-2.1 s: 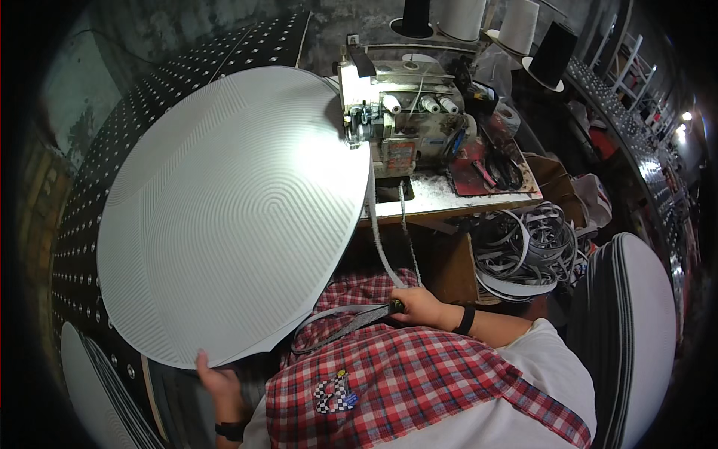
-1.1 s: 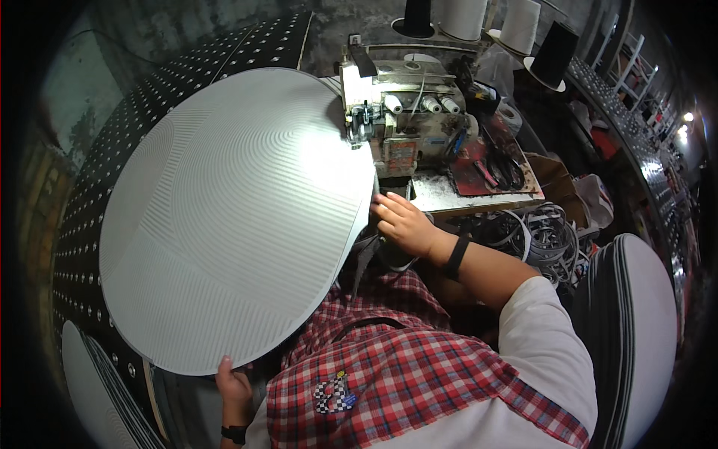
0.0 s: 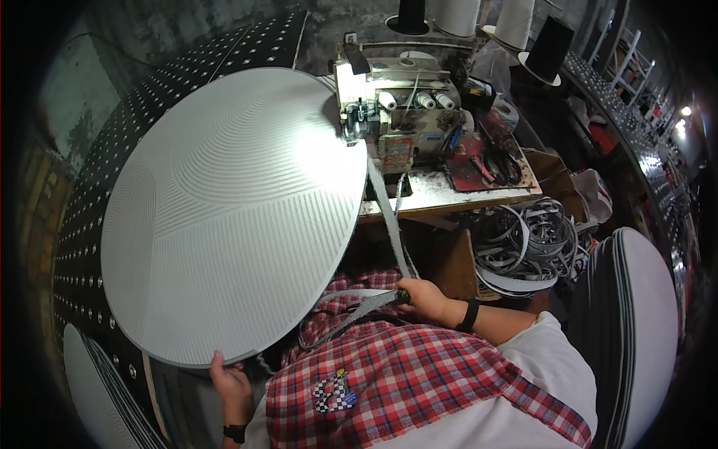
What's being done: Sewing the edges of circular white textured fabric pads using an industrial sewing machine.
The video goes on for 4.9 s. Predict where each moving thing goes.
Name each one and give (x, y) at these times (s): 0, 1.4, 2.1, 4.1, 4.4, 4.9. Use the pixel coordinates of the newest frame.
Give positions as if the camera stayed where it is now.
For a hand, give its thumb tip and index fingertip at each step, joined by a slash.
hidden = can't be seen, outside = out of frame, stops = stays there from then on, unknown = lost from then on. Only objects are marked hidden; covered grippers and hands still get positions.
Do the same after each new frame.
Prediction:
round white textured fabric pad: (233, 213) (233, 205) (232, 192) (223, 135) stops
long grey fabric trim strip: (402, 264) (380, 212) (326, 242) hidden hidden hidden
black and green thread snips: (402, 295) (363, 244) (345, 226) (318, 136) (319, 135) (310, 128)
left hand: (210, 354)/(219, 347) (268, 310)/(283, 314) (296, 241)/(317, 238) (298, 128)/(300, 117) (302, 128)/(302, 117) (297, 123)/(299, 114)
right hand: (398, 306)/(398, 291) (373, 253)/(366, 245) (344, 240)/(324, 215) (324, 117)/(312, 141) (325, 123)/(313, 137) (319, 115)/(307, 133)

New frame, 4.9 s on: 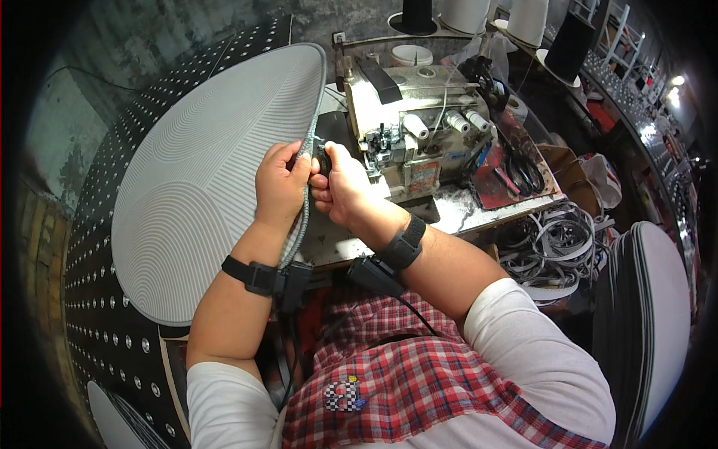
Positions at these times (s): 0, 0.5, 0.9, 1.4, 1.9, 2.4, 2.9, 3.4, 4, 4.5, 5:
round white textured fabric pad: (219, 177) (203, 180) (195, 219) (196, 250) (193, 252) (197, 251) (269, 241) (583, 125) (679, 317) (672, 304) (672, 304)
black and green thread snips: (323, 162) (312, 150) (249, 171) (266, 185) (287, 203) (312, 223) (325, 139) hidden hidden hidden (536, 297)
left hand: (307, 157)/(308, 146) (266, 151)/(272, 138) (210, 254)/(224, 223) (227, 345)/(231, 315) (225, 351)/(229, 323) (222, 347)/(222, 317) (192, 373)/(184, 363) (172, 349)/(169, 284) (305, 270)/(332, 241) (310, 201)/(316, 198) (338, 162)/(335, 159)
right hand: (331, 145)/(321, 169) (296, 151)/(310, 150) (216, 181)/(233, 177) (248, 335)/(273, 320) (240, 350)/(270, 325) (270, 253)/(289, 234) (327, 185)/(339, 154) unknown

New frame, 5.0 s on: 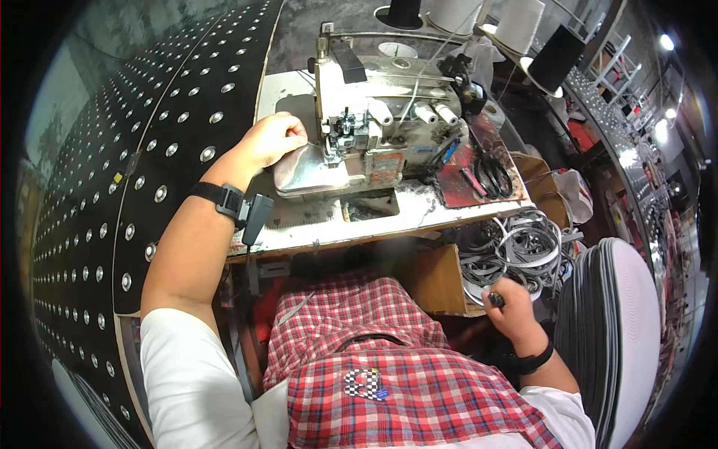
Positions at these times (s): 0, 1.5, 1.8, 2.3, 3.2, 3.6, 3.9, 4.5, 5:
black and green thread snips: (496, 300) (437, 291) (436, 292) (436, 280) (424, 273) (425, 255) (439, 213) (437, 182) (442, 188)
grey overlock thread chain: (315, 145) (303, 133) (300, 127) (300, 129) (315, 140) (315, 139) (311, 135) (298, 134) (294, 131)
left hand: (302, 145)/(300, 142) (286, 126)/(283, 126) (282, 117)/(279, 119) (287, 106)/(288, 107) (303, 137)/(299, 132) (301, 136)/(297, 132) (295, 131)/(291, 128) (277, 125)/(269, 124) (260, 87)/(258, 92)
right hand: (484, 296)/(497, 298) (430, 297)/(438, 290) (429, 299)/(438, 291) (423, 284)/(432, 277) (418, 280)/(421, 271) (418, 262)/(426, 250) (432, 222)/(442, 210) (437, 179)/(446, 169) (467, 139)/(472, 150)

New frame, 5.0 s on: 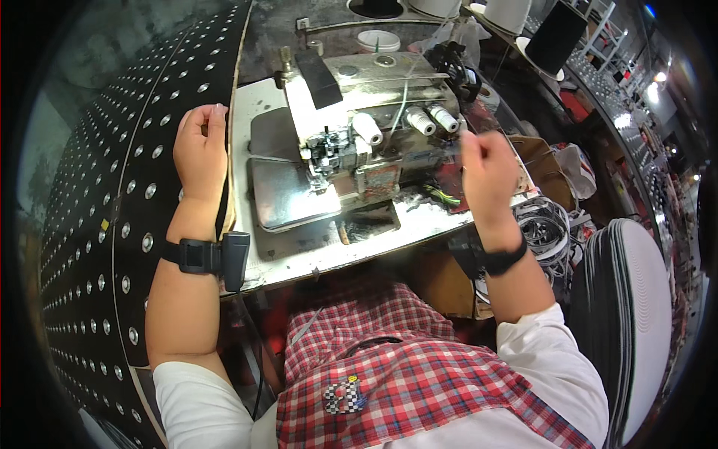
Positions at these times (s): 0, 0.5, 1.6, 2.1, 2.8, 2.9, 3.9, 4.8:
metal tweezers: hidden (350, 260) (280, 276) (394, 185) hidden hidden (422, 229) (346, 267)
hinged sewing machine front cover: (380, 178) (380, 178) (380, 178) (380, 178) (378, 218) (379, 218) (375, 223) (375, 223)
shiny metal swing-out cloth plate: (288, 193) (288, 193) (288, 193) (288, 193) (288, 193) (288, 193) (286, 194) (266, 215)
grey overlock thread chain: (269, 158) (269, 158) hidden (279, 148) (276, 157) (275, 157) (279, 166) (279, 166)
left hand: (225, 114)/(226, 118) (328, 254)/(322, 255) (307, 189)/(300, 173) (256, 140)/(250, 138) (263, 162)/(265, 147) (262, 159)/(264, 146) (305, 222)/(244, 205) (334, 252)/(347, 259)
right hand: (469, 143)/(475, 154) (378, 267)/(378, 269) (277, 275)/(276, 284) (394, 196)/(413, 182) (412, 205)/(408, 191) (414, 207)/(407, 198) (438, 238)/(442, 233) (380, 264)/(369, 284)

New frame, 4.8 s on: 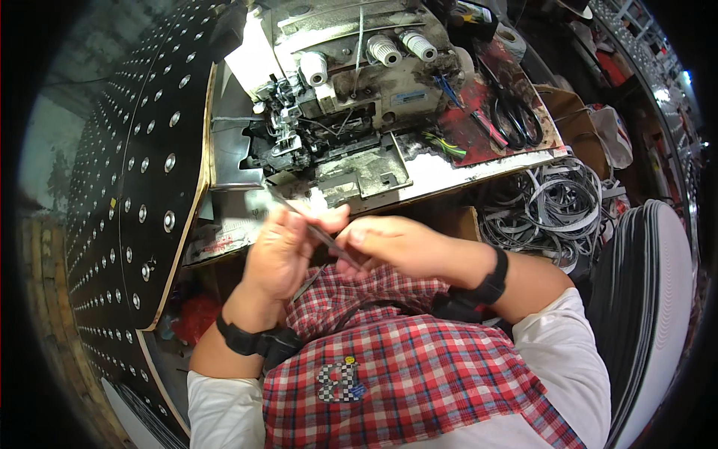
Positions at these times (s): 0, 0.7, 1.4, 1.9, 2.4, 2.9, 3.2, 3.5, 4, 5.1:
metal tweezers: (312, 229) (265, 137) (250, 138) (251, 142) (270, 129) (256, 138) (262, 138) (253, 134) (264, 138) (260, 137)
left hand: (293, 213)/(312, 220) (256, 137)/(250, 147) (241, 144)/(232, 156) (241, 148)/(229, 160) (262, 134)/(248, 146) (245, 142)/(230, 152) (249, 145)/(234, 158) (244, 137)/(228, 149) (251, 148)/(236, 159) (249, 146)/(234, 160)
right hand: (353, 227)/(344, 248) (467, 46)/(446, 47) (454, 58)/(446, 55) (455, 51)/(447, 43) (491, 88)/(475, 50) (491, 86)/(477, 50) (494, 87)/(481, 52) (493, 86)/(481, 52) stops

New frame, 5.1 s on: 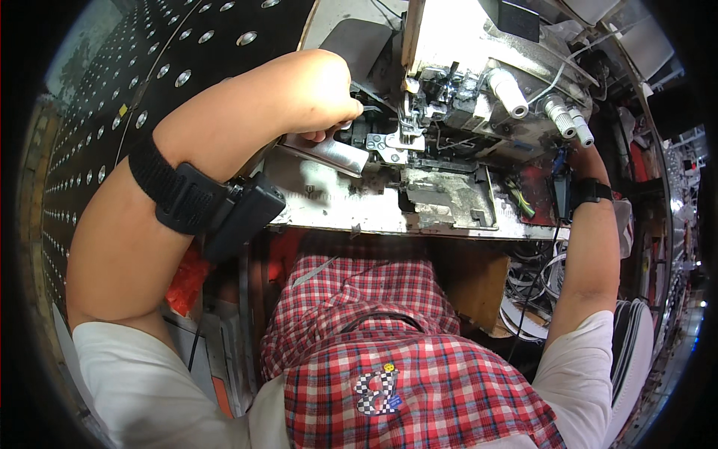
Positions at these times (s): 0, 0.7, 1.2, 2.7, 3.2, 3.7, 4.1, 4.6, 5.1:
metal tweezers: (369, 109) (356, 107) hidden (352, 115) (338, 149) (320, 193) (353, 227) (367, 249) (368, 254)
left hand: (350, 112)/(325, 120) (342, 105)/(321, 106) (379, 108)/(371, 96) (337, 119)/(324, 116) (337, 122)/(327, 119) (356, 200)/(343, 215) (386, 245)/(384, 251) (399, 273)/(389, 276) (348, 261)/(356, 271)
right hand: (563, 150)/(565, 125) (562, 143)/(564, 120) (563, 142)/(565, 122) (409, 144)/(406, 125) (380, 137)/(385, 125) (383, 254)/(370, 242) (409, 230)/(401, 219) (401, 255)/(391, 247) (423, 253)/(421, 247)

